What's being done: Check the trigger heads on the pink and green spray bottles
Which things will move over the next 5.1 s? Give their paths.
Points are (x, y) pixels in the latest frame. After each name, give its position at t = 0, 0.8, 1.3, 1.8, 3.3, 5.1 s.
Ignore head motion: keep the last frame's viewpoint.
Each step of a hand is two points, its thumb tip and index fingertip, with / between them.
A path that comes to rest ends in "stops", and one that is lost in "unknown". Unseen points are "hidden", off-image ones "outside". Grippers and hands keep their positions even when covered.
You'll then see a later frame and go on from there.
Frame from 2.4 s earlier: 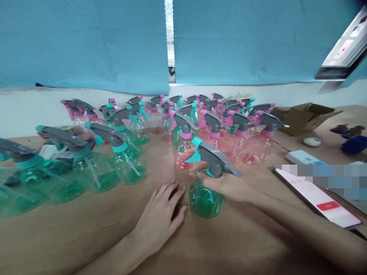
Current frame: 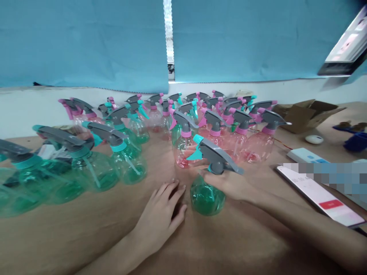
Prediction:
right hand: (203, 172)/(192, 164) (201, 170)/(198, 172) (199, 171)/(198, 174) (205, 173)/(202, 173) (200, 171)/(191, 162) (190, 169)/(191, 164)

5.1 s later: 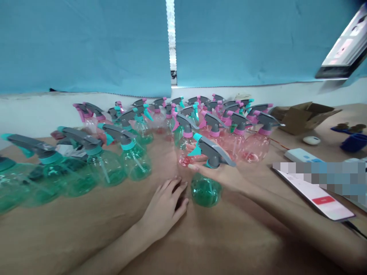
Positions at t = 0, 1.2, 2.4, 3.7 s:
green spray bottle: (207, 181) (164, 164) (162, 152) (162, 152)
pink spray bottle: (186, 147) (186, 147) (186, 147) (221, 201)
left hand: (185, 199)/(187, 185) (153, 213)/(158, 198) (166, 201)/(172, 189) (219, 222)/(208, 183)
right hand: (191, 165)/(192, 161) (159, 170)/(170, 151) (194, 154)/(197, 144) (224, 214)/(226, 187)

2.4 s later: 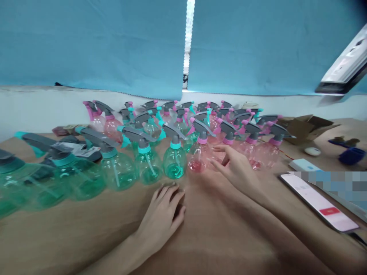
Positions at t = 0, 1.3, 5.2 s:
pink spray bottle: (200, 153) (248, 211) hidden
left hand: (181, 206)/(186, 193) (239, 231)/(227, 190) (203, 205)/(202, 189)
right hand: (211, 160)/(213, 150) (254, 224)/(249, 196) unknown

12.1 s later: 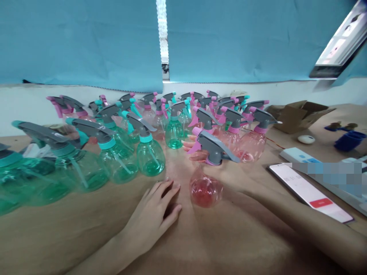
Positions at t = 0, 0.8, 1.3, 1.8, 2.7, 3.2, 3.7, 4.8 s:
pink spray bottle: (207, 182) (207, 182) (208, 182) (209, 181) (207, 181) (208, 179) (182, 158) (178, 151)
left hand: (179, 205)/(181, 188) (178, 205)/(180, 187) (179, 205)/(180, 188) (178, 205)/(180, 188) (176, 204)/(179, 187) (175, 206)/(179, 190) (165, 213)/(171, 194) (165, 208)/(173, 192)

